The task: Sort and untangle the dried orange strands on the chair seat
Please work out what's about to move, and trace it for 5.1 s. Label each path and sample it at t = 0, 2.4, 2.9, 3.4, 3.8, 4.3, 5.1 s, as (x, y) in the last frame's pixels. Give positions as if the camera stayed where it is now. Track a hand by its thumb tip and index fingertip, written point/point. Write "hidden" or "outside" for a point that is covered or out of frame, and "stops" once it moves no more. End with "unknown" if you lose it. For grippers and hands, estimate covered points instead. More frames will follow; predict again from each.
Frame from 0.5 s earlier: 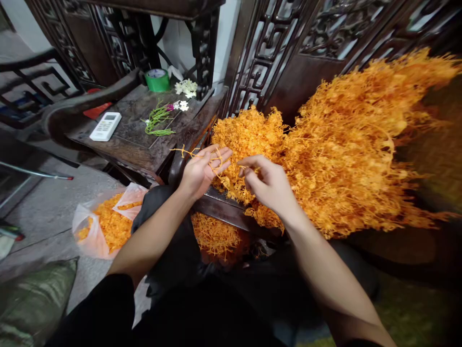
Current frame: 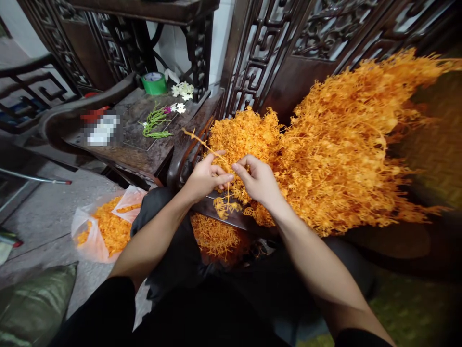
thin orange branched stem: (215, 157) (196, 160) (179, 155) (212, 170) (210, 167) (229, 231) hidden
small orange tuft: hidden hidden (274, 178) (310, 157) (244, 168) (258, 121) hidden
left hand: (236, 177)/(226, 153) (230, 168)/(214, 170) (221, 163)/(201, 169) (241, 191)/(221, 191) (227, 187)/(220, 189) (211, 251)/(223, 247) (240, 222)/(253, 209)
right hand: (234, 163)/(239, 171) (249, 176)/(241, 167) (261, 173)/(262, 180) (276, 160)/(281, 160) (234, 175)/(241, 174) (248, 123)/(255, 117) (346, 164)/(353, 154)

